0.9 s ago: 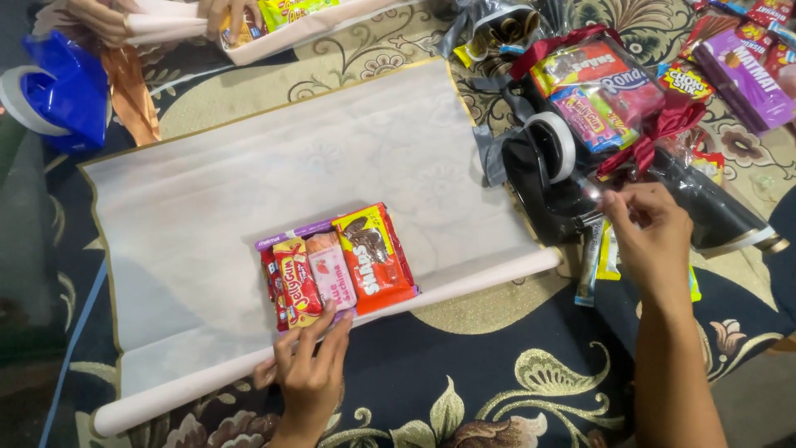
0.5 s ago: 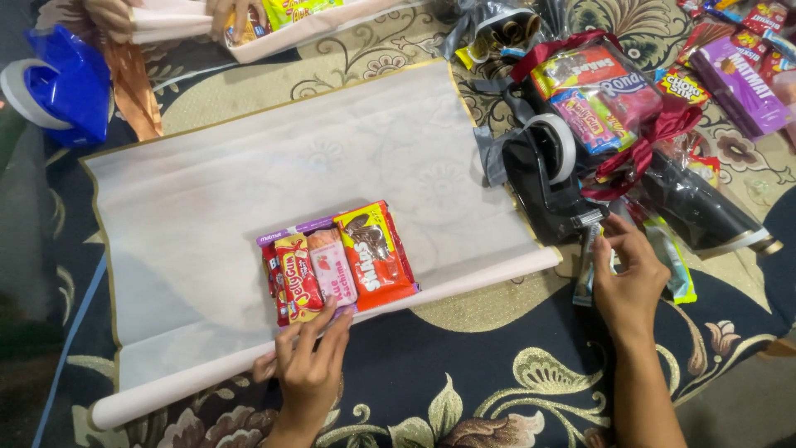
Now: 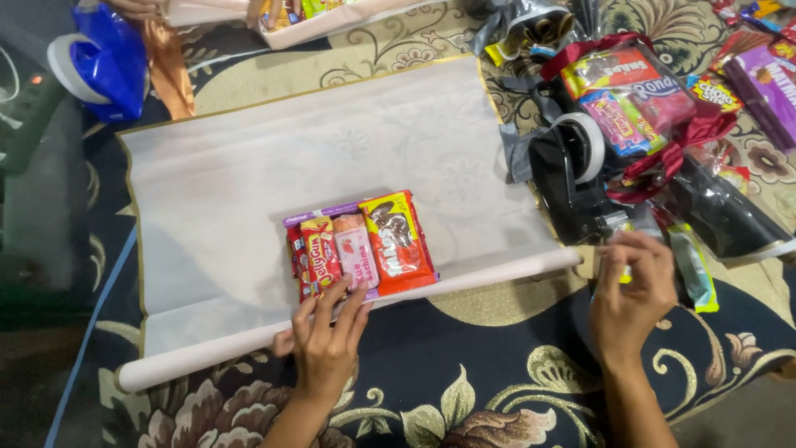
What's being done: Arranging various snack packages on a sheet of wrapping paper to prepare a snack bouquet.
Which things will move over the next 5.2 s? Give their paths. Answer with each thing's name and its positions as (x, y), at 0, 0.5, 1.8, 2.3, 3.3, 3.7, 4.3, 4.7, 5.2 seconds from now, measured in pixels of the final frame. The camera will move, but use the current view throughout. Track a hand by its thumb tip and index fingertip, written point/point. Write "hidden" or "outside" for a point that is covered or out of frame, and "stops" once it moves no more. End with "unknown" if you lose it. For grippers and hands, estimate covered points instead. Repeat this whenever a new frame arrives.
small piece of clear tape: (606, 250) (373, 298) (369, 306) hidden hidden hidden hidden hidden hidden
left hand: (367, 303)/(360, 283) (362, 301)/(364, 283) (357, 296)/(362, 276) (343, 299)/(364, 278) (351, 297)/(362, 278) (350, 297)/(361, 278) (351, 299)/(359, 278) (384, 312)/(362, 277) (333, 325)/(352, 283)
right hand: (614, 247)/(598, 254) (380, 317)/(369, 309) (376, 322)/(383, 242) (375, 322)/(386, 247) (374, 318)/(388, 266) (378, 308)/(393, 274) (440, 282)/(453, 218) (434, 289)/(444, 240) (430, 285)/(405, 255)

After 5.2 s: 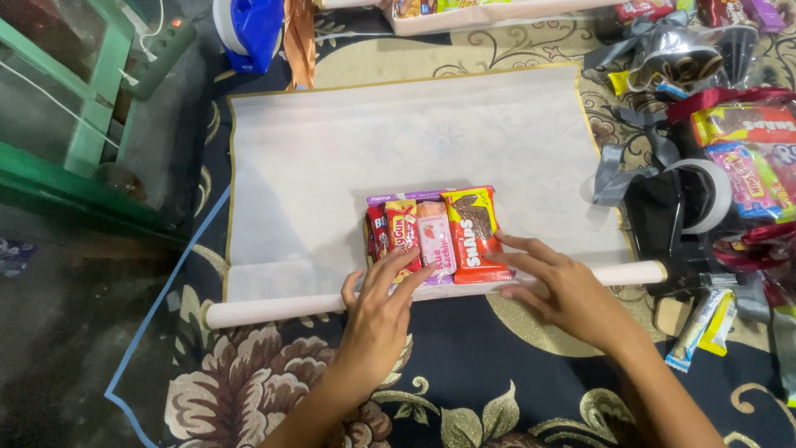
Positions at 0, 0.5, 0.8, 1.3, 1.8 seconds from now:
left hand: (400, 304)/(431, 269) (431, 344)/(423, 321) (433, 330)/(414, 302) (437, 343)/(401, 306) (437, 346)/(399, 305)
right hand: (506, 292)/(487, 256) (472, 233)/(460, 198) (455, 207)/(446, 198) (439, 133)/(431, 92) (435, 112)/(423, 92)

